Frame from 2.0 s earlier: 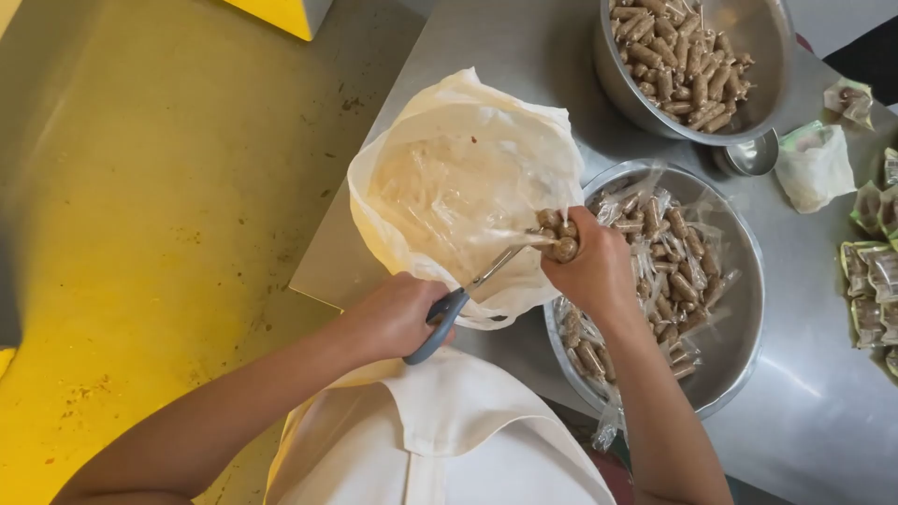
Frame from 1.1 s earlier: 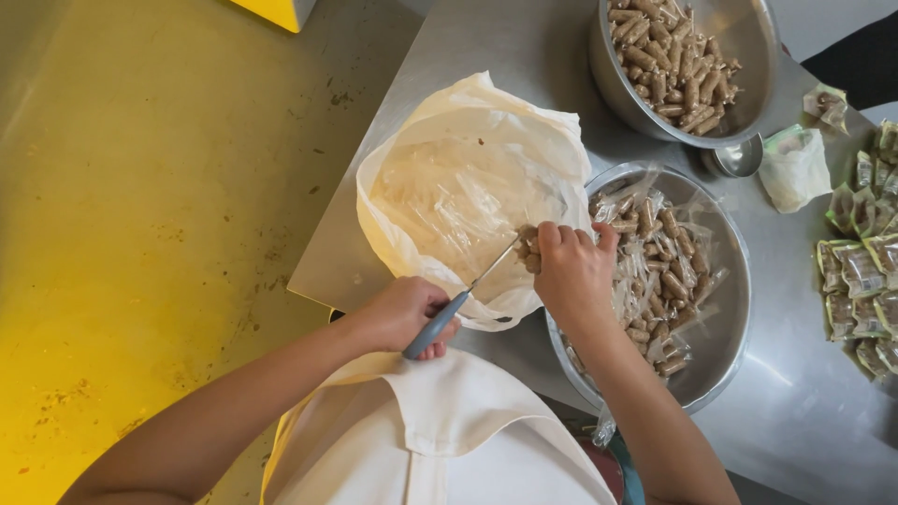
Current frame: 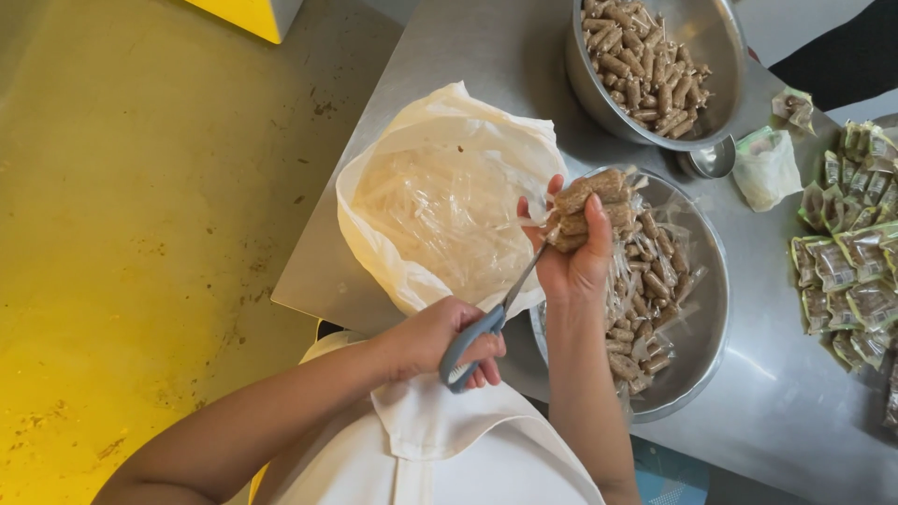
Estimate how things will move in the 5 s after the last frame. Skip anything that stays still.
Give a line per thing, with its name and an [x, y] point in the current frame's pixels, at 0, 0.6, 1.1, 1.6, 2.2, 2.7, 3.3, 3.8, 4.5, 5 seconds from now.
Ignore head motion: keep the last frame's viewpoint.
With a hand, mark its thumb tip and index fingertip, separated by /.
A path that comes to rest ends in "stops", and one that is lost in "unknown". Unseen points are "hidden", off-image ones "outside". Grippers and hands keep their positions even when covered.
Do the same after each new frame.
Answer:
grey-handled scissors: [500, 311] [494, 307] [485, 301] [490, 306] [469, 288] [433, 287] [428, 280] [432, 273] [385, 160] [452, 155]
white plastic bag of wrapper scraps: [449, 205] [449, 205] [449, 205] [449, 205] [449, 205] [449, 205] [449, 205] [449, 205] [457, 210] [443, 223]
bunch of wrapped brown rolls: [588, 209] [582, 220] [575, 222] [568, 230] [568, 231] [515, 265] [509, 266] [508, 263] hidden hidden
left hand: [506, 351]/[498, 360] [500, 338]/[497, 357] [493, 336]/[486, 345] [493, 340]/[491, 352] [485, 326]/[480, 331] [423, 324]/[409, 321] [408, 316]/[405, 315] [415, 309]/[414, 309] [386, 203]/[375, 148] [416, 202]/[438, 131]
right hand: [592, 197]/[584, 187] [580, 207]/[584, 196] [582, 208]/[571, 209] [567, 215]/[568, 217] [578, 220]/[569, 215] [493, 291]/[495, 244] [490, 292]/[492, 249] [493, 290]/[492, 247] [485, 225]/[477, 193] [446, 257]/[437, 231]

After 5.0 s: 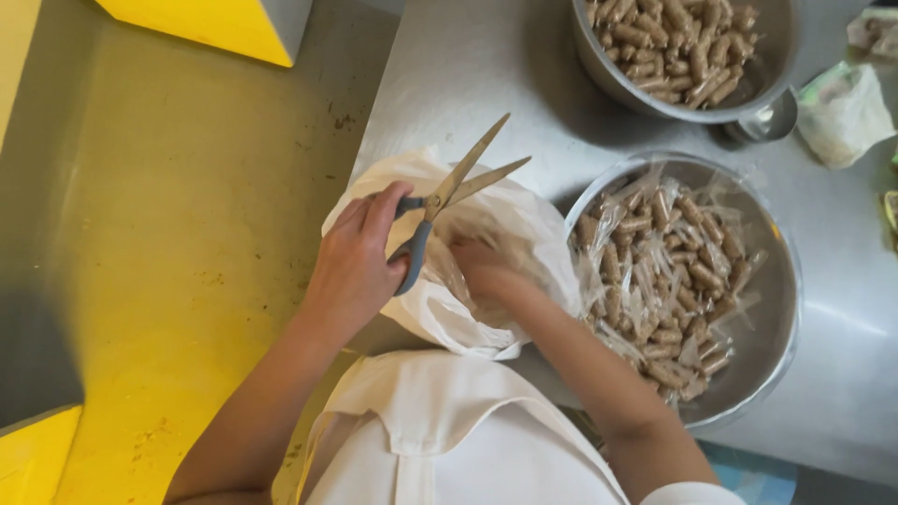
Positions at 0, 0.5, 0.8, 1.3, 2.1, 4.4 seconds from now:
grey-handled scissors: [432, 208] [406, 296] [409, 289] [478, 318] [491, 333] [528, 348]
left hand: [405, 258]/[410, 190] [412, 338]/[405, 305] [414, 339]/[413, 288] [474, 358]/[478, 312] [483, 371]/[489, 331] [517, 375]/[529, 338]
right hand: [460, 285]/[449, 257] [497, 195]/[496, 171] [565, 259]/[562, 222] [609, 316]/[612, 305] [633, 307]/[630, 285] [718, 330]/[738, 313]

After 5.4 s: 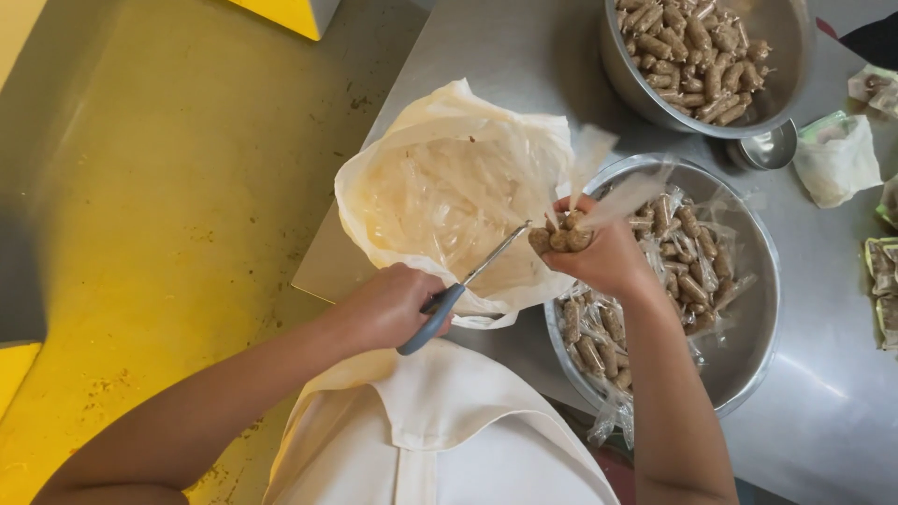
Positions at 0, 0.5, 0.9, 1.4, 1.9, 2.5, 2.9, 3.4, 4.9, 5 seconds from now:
grey-handled scissors: [459, 288] [454, 289] [441, 276] [440, 292] [470, 302] [488, 306] [496, 304] [492, 300] [480, 300] [482, 298]
bunch of wrapped brown rolls: [561, 236] [541, 237] [530, 242] [522, 237] [604, 192] [591, 206] [585, 216] [586, 218] [566, 219] [562, 223]
left hand: [449, 330]/[433, 321] [439, 324]/[428, 321] [429, 320]/[417, 316] [429, 334]/[421, 330] [466, 343]/[477, 350] [495, 340]/[494, 357] [497, 334]/[503, 355] [495, 339]/[501, 355] [484, 336]/[488, 353] [486, 330]/[490, 348]
right hand: [539, 262]/[548, 222] [531, 266]/[534, 237] [529, 269]/[532, 231] [528, 259]/[531, 232] [567, 198]/[577, 176] [612, 189]/[605, 175] [614, 209]/[605, 190] [614, 217]/[604, 194] [580, 204]/[581, 204] [572, 206]/[573, 208]

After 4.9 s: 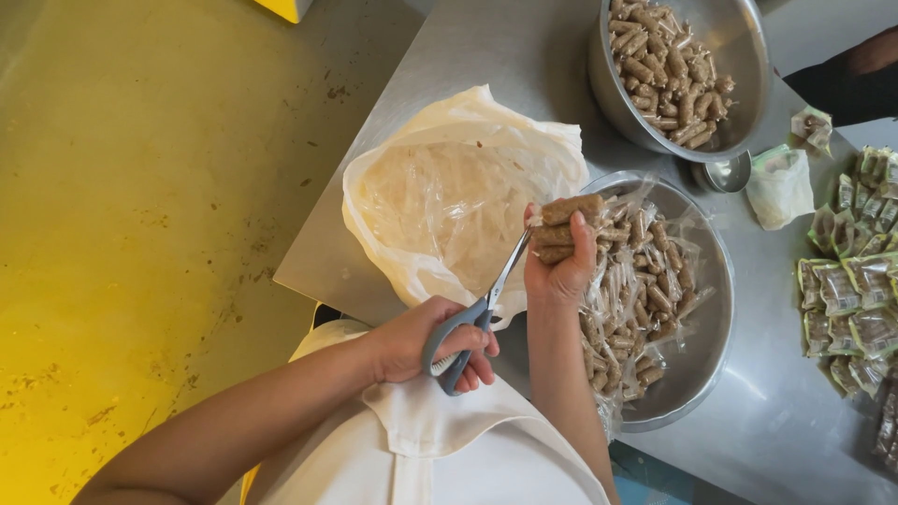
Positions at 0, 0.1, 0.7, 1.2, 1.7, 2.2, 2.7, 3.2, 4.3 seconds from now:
grey-handled scissors: [487, 304] [489, 302] [476, 295] [464, 294] [417, 251] [471, 256] [526, 293] [531, 307] [562, 335]
bunch of wrapped brown rolls: [564, 229] [560, 232] [545, 234] [545, 239] [744, 56] hidden hidden hidden hidden
left hand: [492, 339]/[492, 356] [494, 334]/[494, 351] [483, 335]/[470, 345] [469, 326]/[463, 342] [427, 291]/[430, 298] [472, 298]/[473, 301] [527, 328]/[523, 324] [535, 346]/[529, 339] [566, 372]/[560, 357]
right hand: [579, 215]/[580, 216] [571, 217]/[571, 219] [556, 218]/[557, 222] [554, 223]/[555, 228] [546, 160]/[568, 119] [733, 163]/[735, 142] [623, 339]/[619, 329] [629, 365]/[619, 335] [638, 295]/[654, 286]

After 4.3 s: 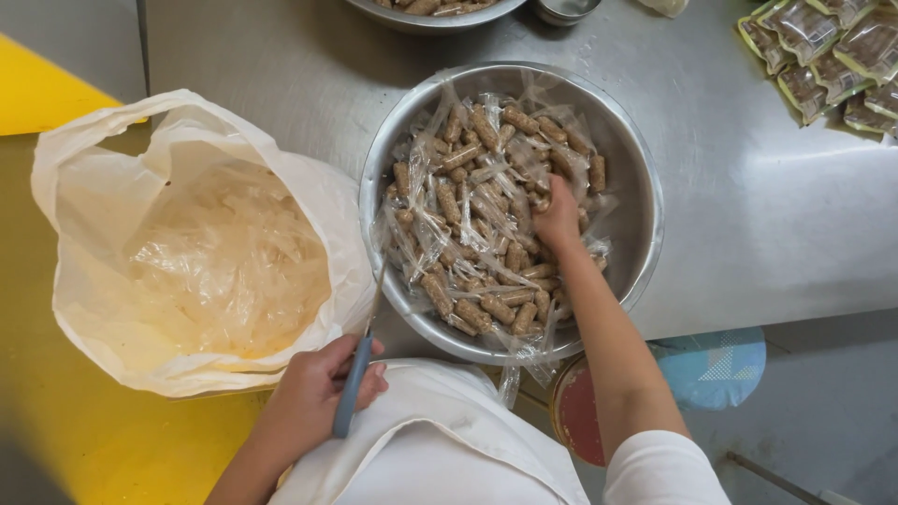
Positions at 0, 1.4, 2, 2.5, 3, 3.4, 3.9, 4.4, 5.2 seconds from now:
grey-handled scissors: [365, 339] [363, 336] [352, 329] [366, 323] [312, 346] [308, 345] [431, 279] [308, 324] [235, 371]
bunch of wrapped brown rolls: [540, 199] [538, 201] [547, 197] [536, 197] [520, 191] [519, 184] [479, 229] [427, 218] [277, 255]
left hand: [381, 379]/[379, 361] [376, 373]/[374, 348] [368, 364]/[366, 342] [376, 365]/[371, 342] [318, 389]/[321, 358] [327, 386]/[324, 349] [443, 284]/[438, 247] [319, 383]/[321, 342] [238, 427]/[235, 419]
right hand: [528, 199]/[541, 179] [535, 215]/[541, 183] [533, 210]/[546, 187] [525, 213]/[534, 189] [501, 207]/[511, 190] [498, 194]/[519, 176] [493, 223]/[485, 211] [408, 237]/[410, 207] [269, 296]/[261, 253]

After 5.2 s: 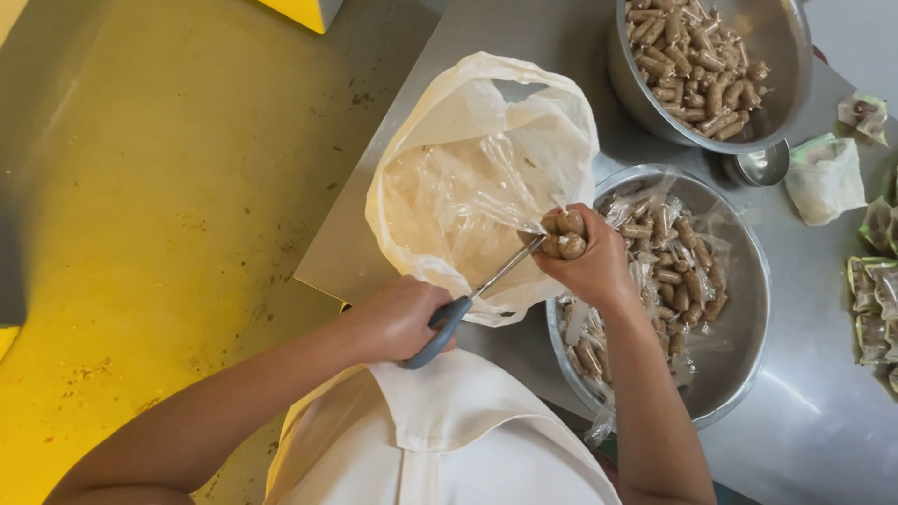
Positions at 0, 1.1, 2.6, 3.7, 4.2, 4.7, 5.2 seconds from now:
grey-handled scissors: [469, 297] [443, 290] [519, 301] [495, 294] [496, 304] [485, 296] [462, 301]
bunch of wrapped brown rolls: [563, 233] [520, 239] [629, 195] [601, 222] [577, 231] [562, 236] [807, 90]
left hand: [453, 344]/[440, 334] [432, 330]/[430, 335] [523, 334]/[519, 356] [498, 328]/[497, 345] [494, 339]/[493, 358] [486, 337]/[485, 349] [462, 338]/[459, 351]
right hand: [530, 258]/[547, 224] [524, 254]/[527, 237] [657, 200]/[634, 173] [620, 225]/[617, 197] [588, 234]/[593, 209] [576, 235]/[576, 210] [894, 102]/[831, 61]

